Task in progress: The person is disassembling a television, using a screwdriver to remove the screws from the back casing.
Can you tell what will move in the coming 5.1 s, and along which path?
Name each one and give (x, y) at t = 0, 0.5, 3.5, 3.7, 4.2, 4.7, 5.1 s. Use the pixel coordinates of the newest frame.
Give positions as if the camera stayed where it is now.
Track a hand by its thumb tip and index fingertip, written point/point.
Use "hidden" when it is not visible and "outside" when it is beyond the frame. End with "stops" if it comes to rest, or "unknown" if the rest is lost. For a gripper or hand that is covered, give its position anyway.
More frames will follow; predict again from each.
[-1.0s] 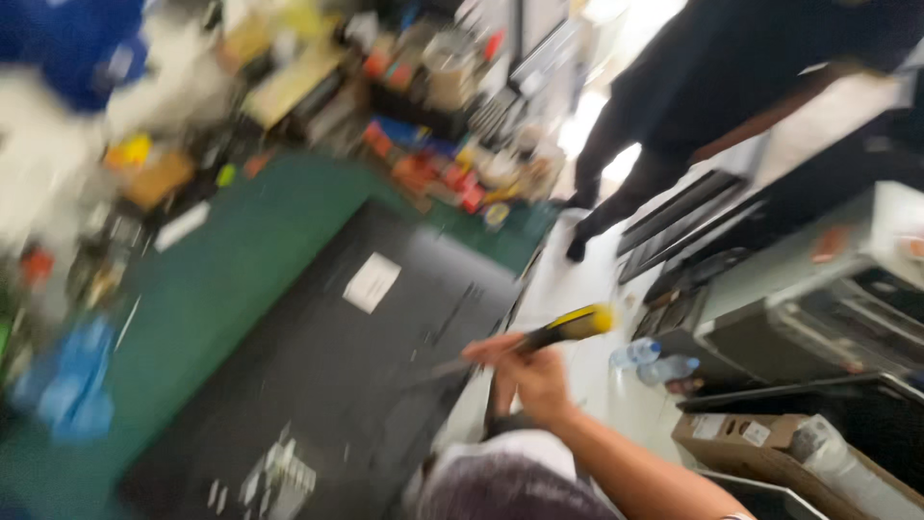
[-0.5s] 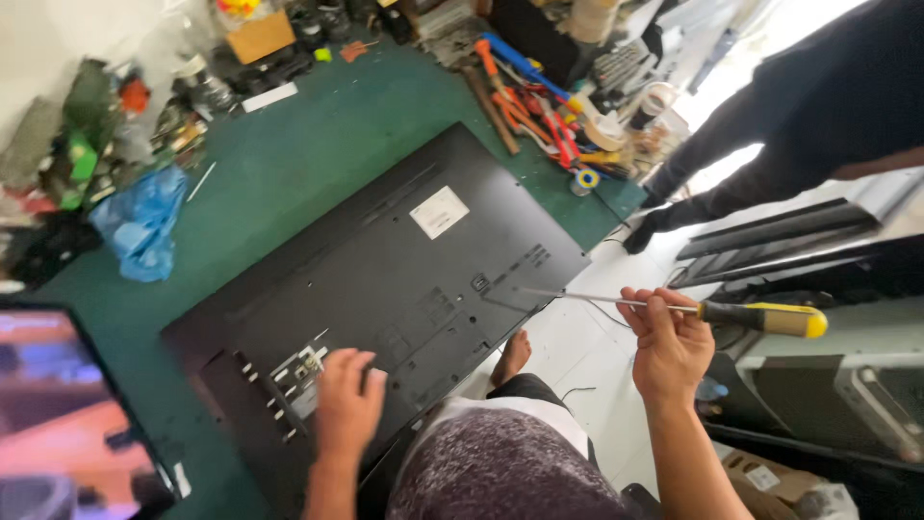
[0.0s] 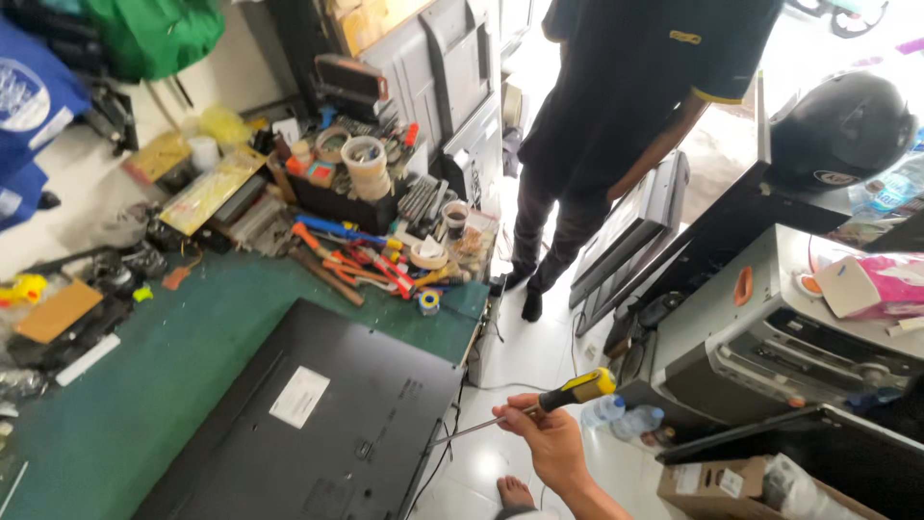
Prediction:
yellow and black screwdriver: (546, 402) (599, 335) outside outside outside outside outside
left hand: (367, 484)/(327, 474) outside/(364, 496) outside outside outside outside outside
right hand: (509, 417)/(511, 413) (563, 350)/(569, 347) outside outside outside outside outside

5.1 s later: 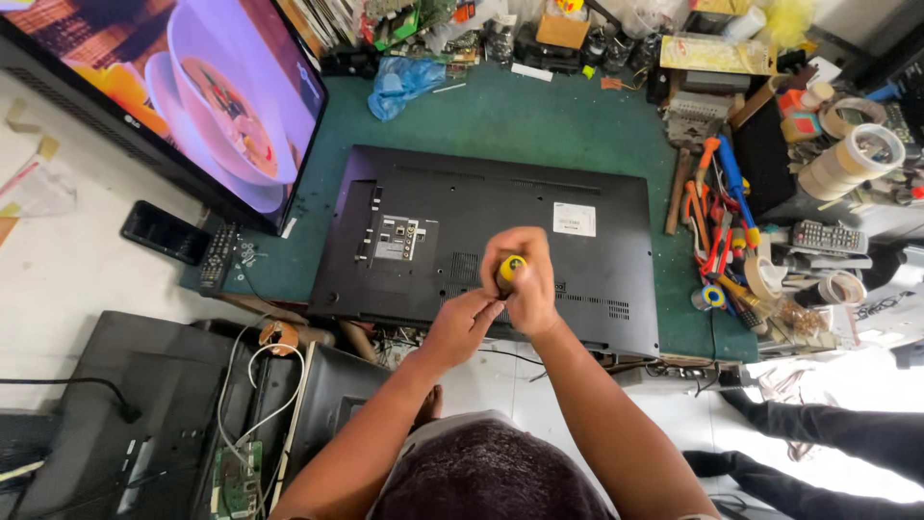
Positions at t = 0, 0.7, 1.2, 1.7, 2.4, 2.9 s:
yellow and black screwdriver: (510, 276) (492, 280) (510, 299) (503, 281) (513, 292) (513, 290)
left hand: (498, 311)/(504, 309) (500, 311)/(487, 305) (504, 328)/(496, 321) (478, 331)/(480, 314) (476, 339)/(480, 315) (476, 340)/(480, 316)
right hand: (525, 271)/(500, 255) (484, 314)/(493, 299) (487, 319)/(492, 312) (482, 314)/(489, 292) (491, 314)/(498, 302) (486, 318)/(494, 299)

